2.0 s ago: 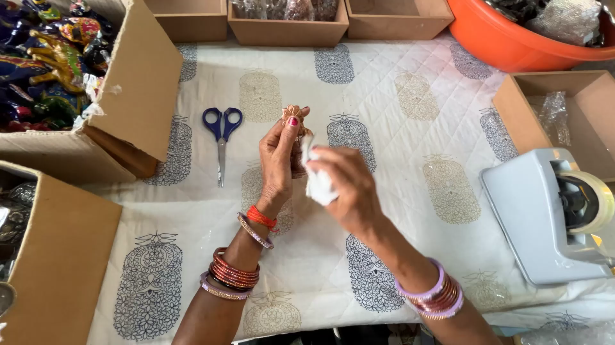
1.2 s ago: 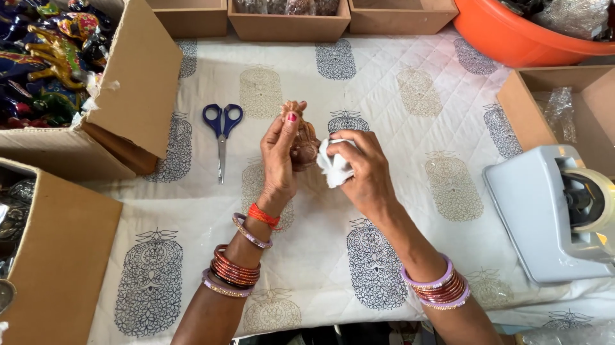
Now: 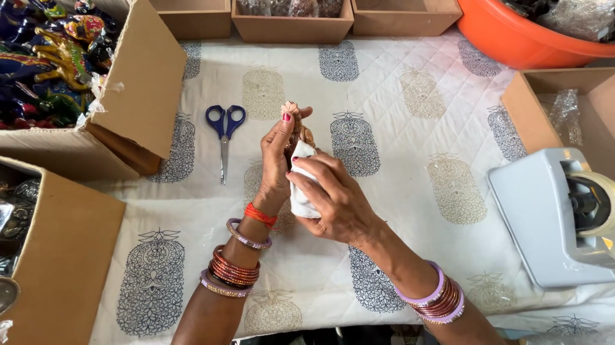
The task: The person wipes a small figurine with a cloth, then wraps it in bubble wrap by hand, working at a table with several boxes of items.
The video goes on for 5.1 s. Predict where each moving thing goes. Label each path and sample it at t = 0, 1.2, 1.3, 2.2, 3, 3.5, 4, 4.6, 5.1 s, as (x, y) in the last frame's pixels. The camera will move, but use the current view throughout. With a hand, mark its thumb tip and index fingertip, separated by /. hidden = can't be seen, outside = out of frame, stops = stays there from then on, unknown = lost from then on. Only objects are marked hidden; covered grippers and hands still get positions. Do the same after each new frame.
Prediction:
copper seated figurine: (299, 136) (295, 137) (295, 140) (301, 148) (307, 144) (304, 152) (310, 154) (311, 152) (306, 152)
white wiping cloth: (303, 182) (296, 169) (310, 160) (292, 179) (307, 164) (326, 149) (333, 146) (329, 154) (323, 154)
left hand: (288, 115)/(310, 113) (276, 113)/(294, 118) (276, 113)/(296, 120) (281, 133)/(305, 122) (291, 123)/(313, 125) (293, 120)/(319, 130) (298, 121)/(322, 131) (299, 123)/(317, 126) (295, 121)/(314, 124)
right hand: (298, 203)/(290, 175) (314, 178)/(301, 170) (335, 167)/(318, 152) (307, 180)/(294, 171) (317, 168)/(311, 155) (340, 152)/(326, 140) (354, 147)/(336, 126) (332, 154)/(323, 148) (329, 154)/(319, 151)

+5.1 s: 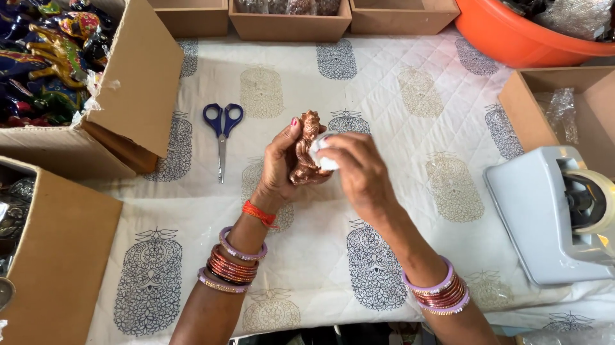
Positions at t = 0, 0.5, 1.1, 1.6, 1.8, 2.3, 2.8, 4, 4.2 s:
copper seated figurine: (307, 151) (309, 155) (305, 153) (313, 154) (306, 151) (301, 140) (296, 135) (298, 137) (294, 135)
white wiping cloth: (324, 153) (328, 152) (322, 156) (336, 155) (332, 153) (301, 165) (302, 167) (334, 154) (327, 163)
left hand: (296, 120)/(315, 124) (298, 120)/(319, 125) (298, 122)/(309, 126) (303, 121)/(317, 129) (295, 116)/(312, 124) (287, 117)/(297, 123) (276, 114)/(290, 114) (283, 111)/(281, 110) (277, 111)/(272, 107)
right hand: (330, 154)/(320, 151) (331, 153)/(323, 149) (326, 162)/(318, 159) (335, 154)/(331, 147) (334, 152)/(327, 146) (311, 181)/(297, 178) (305, 186)/(294, 178) (330, 155)/(326, 146) (325, 161)/(322, 151)

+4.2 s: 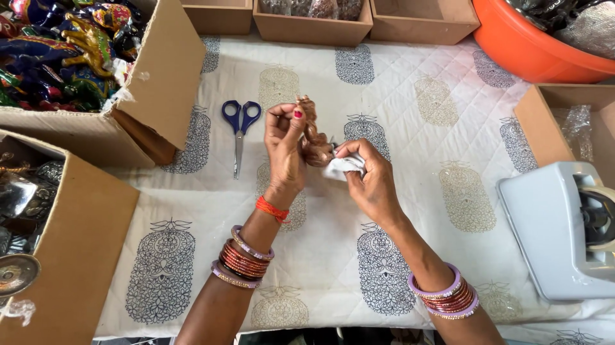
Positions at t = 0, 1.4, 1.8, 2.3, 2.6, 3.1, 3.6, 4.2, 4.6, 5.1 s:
copper seated figurine: (313, 137) (313, 140) (312, 139) (313, 138) (314, 136) (320, 140) (320, 145) (312, 144) (330, 156) (326, 153)
white wiping cloth: (344, 167) (341, 166) (344, 159) (349, 158) (327, 170) (335, 167) (340, 164) (361, 145) (359, 148) (348, 158)
left hand: (300, 113)/(295, 109) (301, 115)/(306, 107) (295, 113)/(306, 105) (294, 114)/(309, 105) (297, 113)/(312, 104) (305, 115)/(324, 108) (310, 119)/(332, 113) (299, 115)/(319, 109) (323, 126)/(338, 128) (321, 121)/(336, 124)
right hand: (342, 164)/(341, 155) (340, 167)/(337, 156) (344, 159)/(342, 146) (349, 158)/(346, 147) (324, 175)/(323, 167) (333, 168)/(333, 159) (349, 160)/(344, 151) (369, 149)/(370, 134) (363, 147)/(360, 131) (350, 156)/(344, 146)

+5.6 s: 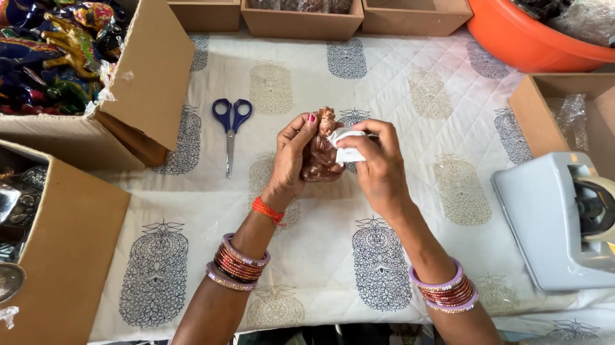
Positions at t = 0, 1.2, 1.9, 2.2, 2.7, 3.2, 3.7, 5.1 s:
copper seated figurine: (322, 149) (326, 134) (324, 137) (315, 149) (320, 153) (322, 158) (325, 159) (315, 158)
white wiping cloth: (348, 147) (320, 164) (322, 166) (339, 159) (347, 151) (351, 149) (360, 141) (334, 156)
left hand: (313, 117)/(328, 120) (315, 120)/(328, 125) (311, 119)/(323, 125) (307, 119)/(320, 120) (314, 121)/(327, 127) (319, 127)/(328, 133) (322, 129)/(331, 139) (314, 120)/(325, 128)
right hand: (352, 149)/(342, 140) (330, 170)/(315, 163) (334, 169)/(318, 164) (347, 155)/(335, 152) (348, 148)/(346, 137) (353, 148)/(351, 135) (367, 140)/(365, 129) (343, 157)/(335, 150)

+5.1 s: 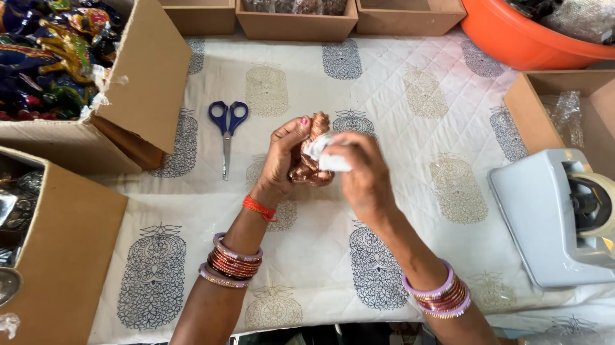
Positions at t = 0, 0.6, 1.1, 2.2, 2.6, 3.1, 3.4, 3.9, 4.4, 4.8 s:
copper seated figurine: (309, 157) (314, 164) (320, 171) (325, 177) (321, 180) (322, 159) (316, 167) (310, 168) (316, 173) (318, 175)
white wiping cloth: (328, 154) (331, 147) (336, 143) (335, 155) (331, 155) (350, 138) (340, 152) (339, 151) (345, 149) (333, 152)
left hand: (307, 119)/(318, 127) (311, 125)/(319, 131) (320, 133)/(329, 145) (305, 132)/(328, 152) (303, 129)/(330, 146) (301, 111)/(328, 135) (314, 131)/(322, 144) (315, 129)/(324, 140) (324, 136)/(329, 152) (316, 142)/(329, 149)
right hand: (337, 156)/(329, 149) (349, 147)/(339, 135) (344, 144)/(339, 135) (333, 158)/(334, 147) (330, 168)/(324, 158) (348, 140)/(354, 116) (337, 147)/(335, 134) (342, 150)/(336, 136) (351, 149)/(342, 133) (335, 151)/(334, 142)

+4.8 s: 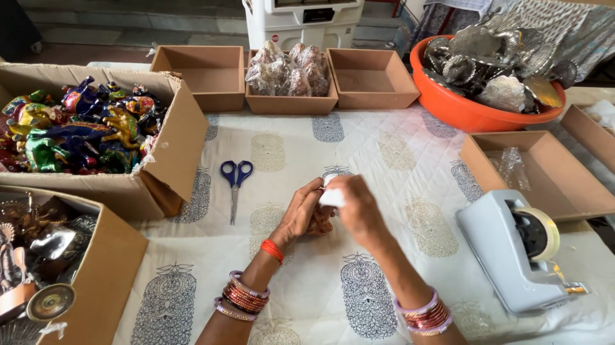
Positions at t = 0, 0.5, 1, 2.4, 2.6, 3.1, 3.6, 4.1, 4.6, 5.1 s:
copper seated figurine: (321, 217) (320, 215) (322, 214) (311, 189) (316, 203) (315, 203) (304, 192) stops
white wiping cloth: (332, 195) (337, 199) (338, 209) (314, 218) (336, 198) (338, 199) (321, 209) (310, 225) (316, 218) (326, 206)
left hand: (319, 190)/(329, 195) (318, 191)/(324, 194) (324, 185)/(322, 190) (323, 184)/(313, 187) (324, 184)/(313, 185) (321, 183)/(313, 184) (308, 172)/(304, 181) (301, 168)/(298, 175) (309, 184)/(304, 169) (298, 168)/(296, 163)
right hand: (333, 194)/(332, 187) (335, 199)/(336, 187) (343, 214)/(334, 202) (318, 213)/(315, 205) (333, 199)/(336, 189) (335, 202)/(335, 191) (327, 211)/(317, 202) (314, 224)/(306, 218) (317, 215)/(313, 208) (325, 205)/(324, 197)

